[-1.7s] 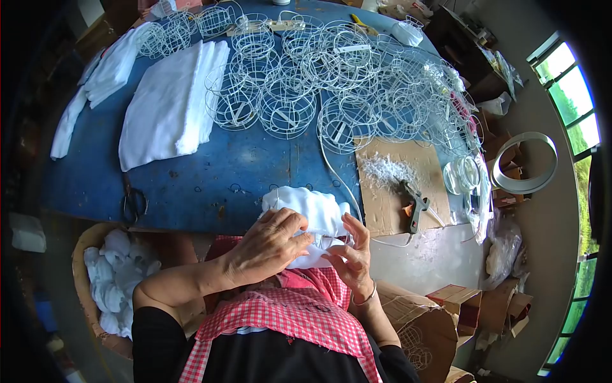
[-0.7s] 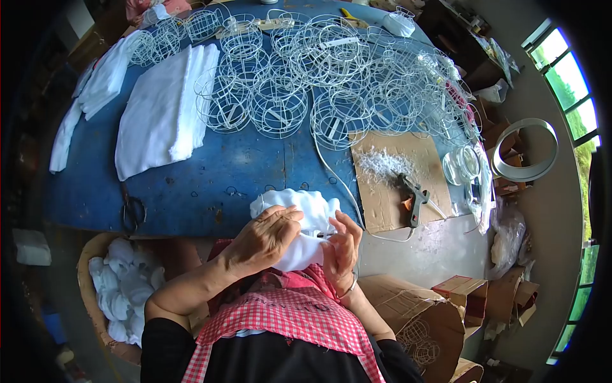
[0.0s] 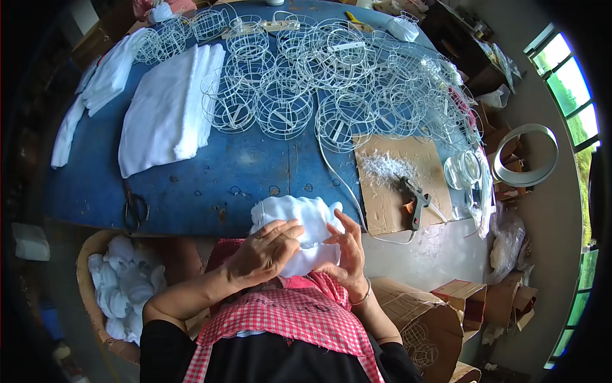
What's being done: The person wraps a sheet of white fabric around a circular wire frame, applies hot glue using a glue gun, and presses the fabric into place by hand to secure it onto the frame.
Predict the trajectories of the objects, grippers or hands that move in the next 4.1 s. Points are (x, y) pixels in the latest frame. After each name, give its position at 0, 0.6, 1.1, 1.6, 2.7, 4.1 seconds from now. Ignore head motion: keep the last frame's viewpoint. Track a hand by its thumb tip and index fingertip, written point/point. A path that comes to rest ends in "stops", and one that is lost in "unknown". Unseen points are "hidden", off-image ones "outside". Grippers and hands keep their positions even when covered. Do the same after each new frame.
wire frame wrapped in white fabric: (297, 232) (299, 235) (293, 234) (292, 235) (296, 236) (280, 236)
left hand: (290, 248)/(294, 244) (293, 260)/(292, 258) (295, 254)/(295, 253) (297, 253)/(297, 249) (295, 248)/(300, 235) (256, 255)/(255, 253)
right hand: (314, 271)/(325, 240) (312, 266)/(320, 260) (314, 247)/(321, 246) (313, 241)/(323, 242) (304, 269)/(303, 258) (291, 268)/(295, 243)

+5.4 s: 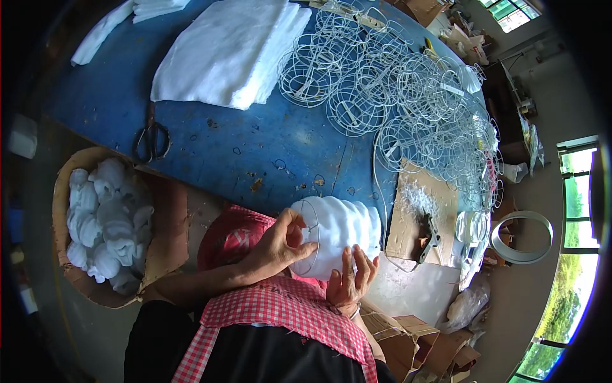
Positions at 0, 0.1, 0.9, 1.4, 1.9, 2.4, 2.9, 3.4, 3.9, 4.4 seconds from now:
wire frame wrapped in white fabric: (333, 236) (333, 235) (337, 236) (338, 236) (341, 237) (346, 239) (347, 239) (348, 224) (335, 209) (332, 205)
left hand: (316, 248)/(302, 228) (315, 245)/(299, 221) (315, 241)/(313, 195) (314, 236)/(319, 197) (311, 236)/(319, 201) (324, 239)/(325, 196) (322, 235)/(322, 194) (335, 226)/(341, 180) (321, 225)/(333, 213) (331, 257)/(344, 232)
right hand: (330, 269)/(345, 248) (329, 269)/(344, 248) (328, 263)/(345, 243) (304, 267)/(318, 238) (325, 278)/(352, 238) (304, 265)/(326, 230) (336, 269)/(360, 230) (377, 254)/(355, 231) (355, 245)/(347, 226) (341, 238)/(342, 231)

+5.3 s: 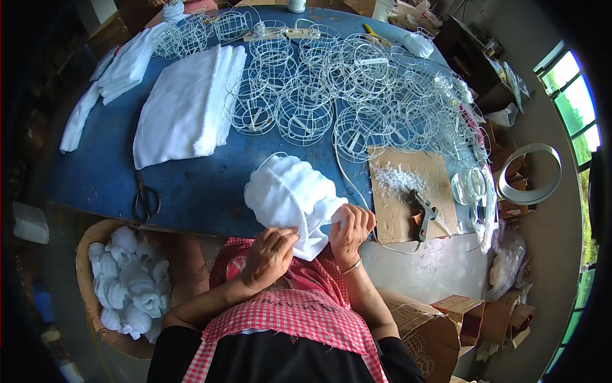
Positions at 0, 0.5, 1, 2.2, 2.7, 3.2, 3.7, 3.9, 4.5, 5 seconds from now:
wire frame wrapped in white fabric: (293, 201) (305, 194) (306, 192) (301, 196) (301, 195) (303, 194) (299, 194) stops
black hot glue gun with orange trigger: (425, 211) (425, 211) (425, 211) (425, 211) (424, 209) (429, 216) (356, 213) (354, 211) (344, 222) (338, 225)
left hand: (293, 247)/(295, 234) (290, 231)/(293, 220) (288, 237)/(287, 221) (285, 227)/(278, 223) (274, 210)/(269, 209) (265, 206)/(266, 208) (264, 206)/(266, 207) (266, 209)/(268, 209) (267, 212)/(267, 213) (261, 221)/(266, 220)
right hand: (339, 217)/(343, 206) (324, 251)/(316, 230) (319, 245)/(314, 216) (322, 275)/(324, 244) (417, 227)/(424, 227) (408, 235)/(415, 231) (345, 234)/(344, 227) (342, 232)/(341, 227) (334, 246)/(334, 238) (330, 249)/(331, 238)

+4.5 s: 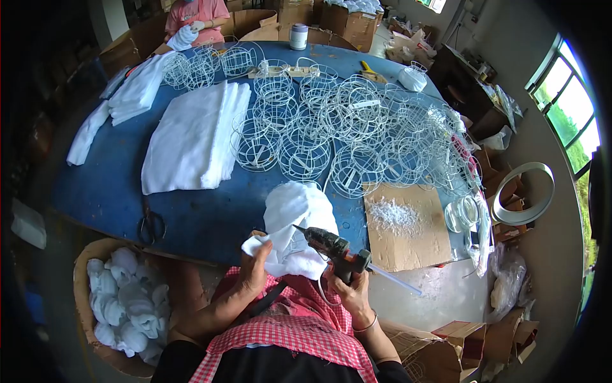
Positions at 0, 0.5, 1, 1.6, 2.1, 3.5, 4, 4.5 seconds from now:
black hot glue gun with orange trigger: (338, 253) (331, 255) (321, 266) (312, 275) (314, 278) (410, 227) (406, 235) (406, 235)
left hand: (269, 243)/(269, 244) (263, 251)/(268, 250) (260, 254)/(266, 252) (263, 263)/(267, 254) (263, 269)/(254, 244) (268, 277)/(268, 263) (275, 280)/(278, 272) (289, 279)/(297, 270)
right hand: (330, 275)/(329, 267) (326, 277)/(326, 267) (318, 290)/(321, 276) (313, 300)/(319, 288) (315, 303)/(319, 292) (406, 235)/(407, 244) (315, 282)/(313, 272) (316, 284)/(314, 275)

